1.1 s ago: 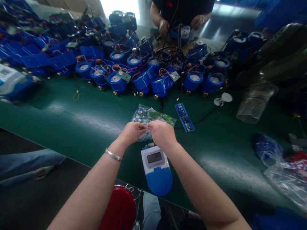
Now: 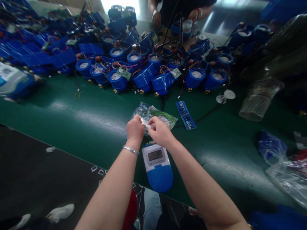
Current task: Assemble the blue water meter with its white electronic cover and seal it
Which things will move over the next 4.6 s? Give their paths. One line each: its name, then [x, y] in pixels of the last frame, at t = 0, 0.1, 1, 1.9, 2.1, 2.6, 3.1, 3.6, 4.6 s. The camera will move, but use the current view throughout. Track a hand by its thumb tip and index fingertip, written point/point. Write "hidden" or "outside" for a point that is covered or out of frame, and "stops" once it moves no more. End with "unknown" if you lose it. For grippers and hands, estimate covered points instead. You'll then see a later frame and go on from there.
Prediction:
clear plastic bag of wire seals: [152, 117] [152, 117] [151, 118] [148, 116] [147, 115] [140, 120] stops
water meter with white cover and blue lid: [158, 167] [158, 167] [158, 167] [158, 167] [158, 167] [156, 165] [143, 161] [154, 167] [153, 165]
green wire seal with small blue tag: hidden hidden hidden hidden hidden [147, 120] [192, 170] [185, 177] outside
left hand: [138, 123]/[141, 123] [138, 121]/[141, 122] [130, 119]/[132, 117] [126, 121]/[127, 119] [133, 123]/[132, 122] [151, 155]/[147, 151] [133, 149]/[138, 150] [150, 153]/[149, 152] outside/[156, 228]
right hand: [152, 129]/[149, 125] [153, 130]/[150, 126] [161, 131]/[161, 132] [151, 122]/[149, 119] [140, 123]/[144, 122] [149, 121]/[148, 121] [195, 179]/[194, 173] [188, 179]/[187, 171] outside

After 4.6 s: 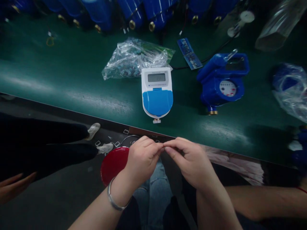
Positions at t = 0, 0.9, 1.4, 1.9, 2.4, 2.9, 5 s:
green wire seal with small blue tag: [163, 147] [169, 128] [166, 123] [156, 121] [167, 126] [173, 133] [173, 140]
left hand: [163, 147]/[164, 147] [150, 134]/[152, 130] [149, 130]/[149, 125] [152, 120]/[154, 121] [163, 139]/[159, 142] [169, 138]/[165, 141] [172, 139]/[174, 139]
right hand: [168, 147]/[162, 147] [176, 122]/[178, 128] [171, 120]/[173, 125] [159, 122]/[160, 122] [175, 138]/[180, 133] [186, 140]/[182, 134] [172, 146]/[174, 147]

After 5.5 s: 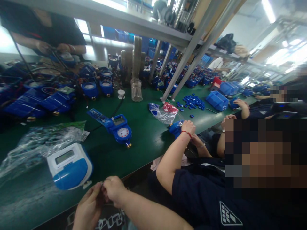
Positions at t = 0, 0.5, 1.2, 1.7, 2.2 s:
green wire seal with small blue tag: [102, 185] [100, 183] [95, 182] [91, 182] [85, 184]
right hand: [97, 186]/[101, 186] [98, 184]/[101, 184] [93, 182]/[96, 185] [88, 182]/[93, 185] [84, 182]/[89, 189]

